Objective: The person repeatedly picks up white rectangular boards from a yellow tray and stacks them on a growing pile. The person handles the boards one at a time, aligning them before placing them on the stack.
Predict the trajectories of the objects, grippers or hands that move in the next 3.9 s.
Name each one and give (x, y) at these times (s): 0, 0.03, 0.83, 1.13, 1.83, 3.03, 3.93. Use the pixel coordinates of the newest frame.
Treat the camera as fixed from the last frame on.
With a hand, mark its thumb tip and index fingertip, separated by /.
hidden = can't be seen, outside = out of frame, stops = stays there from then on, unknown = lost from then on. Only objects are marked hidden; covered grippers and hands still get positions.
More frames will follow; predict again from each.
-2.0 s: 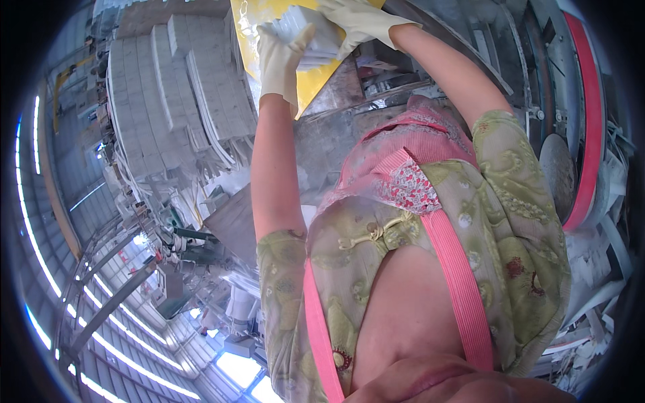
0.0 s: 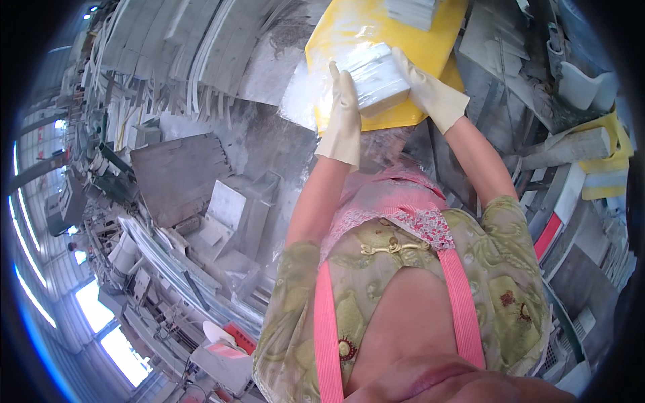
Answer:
thick stack of white tiles: (373, 79) (373, 79) (382, 76) (391, 80) (255, 78) (180, 53) (177, 48)
left hand: (336, 72)/(333, 61) (336, 72)/(332, 61) (386, 104)/(360, 36) (382, 103)/(373, 43) (265, 103)/(240, 63) (171, 58)/(180, 41) (178, 54)/(177, 34)
right hand: (395, 53)/(385, 50) (393, 53)/(384, 52) (391, 48)/(378, 45) (395, 51)/(382, 47) (285, 89)/(297, 78) (190, 75)/(194, 75) (188, 53)/(189, 42)

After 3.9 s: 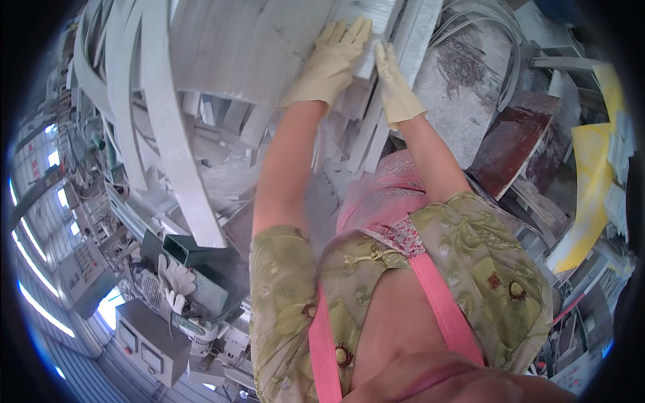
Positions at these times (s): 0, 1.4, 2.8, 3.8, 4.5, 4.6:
left hand: (350, 63)/(367, 24) (352, 68)/(348, 71) (331, 144)/(337, 138) (327, 163)/(334, 161) (331, 158)/(338, 155) (331, 158)/(338, 154)
right hand: (371, 69)/(374, 46) (380, 29)/(392, 34) (428, 55)/(431, 38) (385, 43)/(399, 27) (365, 64)/(396, 26) (365, 66)/(395, 25)

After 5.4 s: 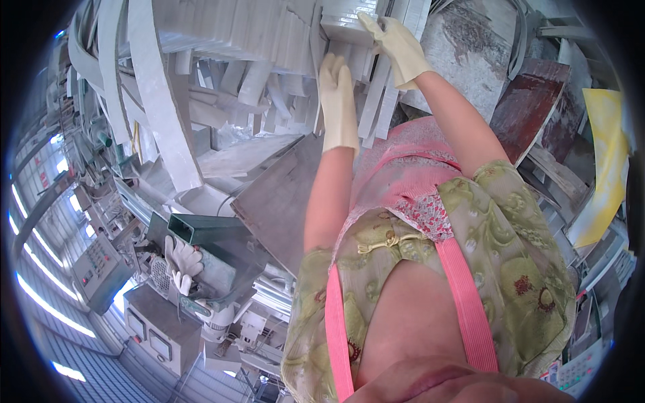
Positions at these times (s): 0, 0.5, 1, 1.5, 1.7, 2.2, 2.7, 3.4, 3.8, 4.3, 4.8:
thin bundle of white tiles: hidden hidden hidden hidden hidden (350, 15) (316, 31) (334, 131) (342, 145) (347, 145) (356, 137)
left hand: (345, 68)/(336, 56) (334, 26)/(322, 18) (317, 16)/(304, 16) outside outside outside (301, 33)/(286, 32) (321, 139)/(320, 138) (332, 153)/(328, 150) (334, 153)/(327, 149) (344, 146)/(339, 141)
right hand: (359, 19)/(375, 31) (360, 42)/(376, 38) (354, 23)/(375, 27) (353, 14)/(379, 20) (360, 7)/(380, 14) (368, 4)/(366, 10) (369, 17)/outside (358, 20)/(362, 9) (333, 15)/(327, 7) (370, 22)/(402, 2) (376, 26)/(401, 5)

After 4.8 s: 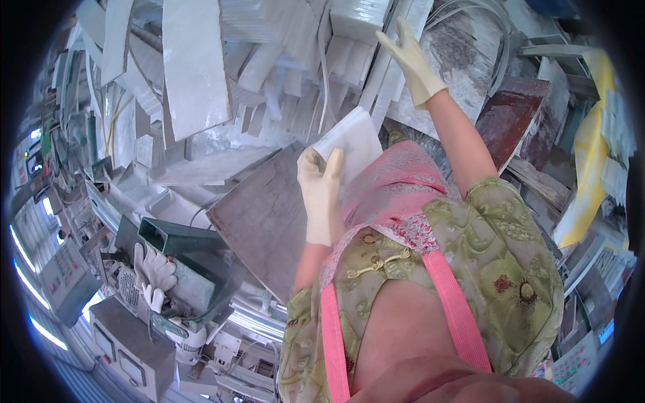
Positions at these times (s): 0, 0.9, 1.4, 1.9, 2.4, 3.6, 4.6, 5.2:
thin bundle of white tiles: (350, 143) (410, 146) (345, 58) (342, 64) (345, 63) (344, 63) (339, 54) hidden
left hand: (337, 151)/(331, 146) (386, 137)/(387, 135) (324, 62)/(331, 67) (323, 81)/(311, 83) (325, 80)/(317, 77) (336, 76)/(319, 82) (357, 127)/(355, 131) (340, 94)/(334, 83)
right hand: (375, 35)/(398, 18) (421, 82)/(406, 84) (428, 90)/(416, 92) (366, 71)/(374, 63) (360, 64)/(359, 62) (358, 55)/(368, 53) (470, 221)/(468, 220) (474, 279)/(472, 276)

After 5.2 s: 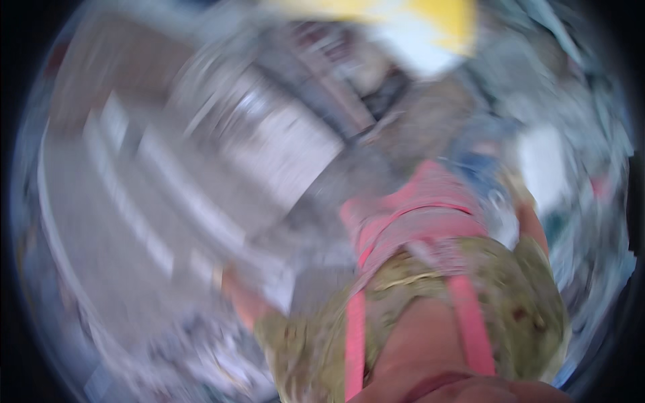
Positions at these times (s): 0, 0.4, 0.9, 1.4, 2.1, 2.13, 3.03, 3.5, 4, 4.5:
white square tile: hidden hidden hidden (561, 50) (548, 34) (547, 33) outside (366, 5) (355, 15) (326, 53)
left hand: (239, 264)/(232, 262) (244, 257)/(244, 257) (398, 178)/(396, 192) (517, 13)/(509, 19) (521, 9)/(512, 11) (518, 7)/(509, 9) outside/(385, 12) (379, 2)/(360, 11) (365, 10)/(343, 15) (324, 35)/(312, 39)
right hand: (499, 172)/(497, 169) (489, 171)/(486, 177) (556, 94)/(565, 94) (555, 54)/(563, 44) (540, 30)/(538, 8) (540, 27)/(538, 5) outside (539, 28)/(539, 12) (545, 18)/(540, 7) (530, 7)/outside

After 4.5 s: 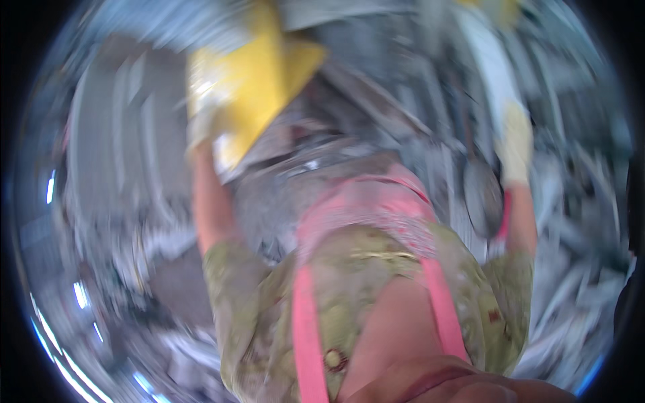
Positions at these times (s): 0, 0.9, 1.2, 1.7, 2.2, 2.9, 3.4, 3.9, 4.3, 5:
white square tile: (214, 123) (246, 117) (231, 109) (227, 113) (229, 118) (228, 121) (227, 117) (223, 132) (222, 133) (236, 109)
white square tile: hidden hidden hidden hidden hidden hidden hidden (492, 97) (498, 85) (316, 67)
left hand: (216, 110)/(214, 108) (241, 113)/(248, 115) (244, 109)/(234, 114) (236, 118)/(225, 120) (233, 116)/(218, 120) (232, 116)/(218, 119) (235, 113)/(222, 116) (220, 123)/(209, 119) (221, 120)/(216, 115) (234, 103)/(241, 110)
right hand: (504, 132)/(506, 107) (233, 108)/(239, 93) (250, 123)/(243, 106) (494, 108)/(497, 96) (483, 99)/(495, 79) (499, 121)/(498, 91) (488, 91)/(489, 71) (490, 114)/(492, 82) (496, 94)/(495, 75) (320, 52)/(321, 55)

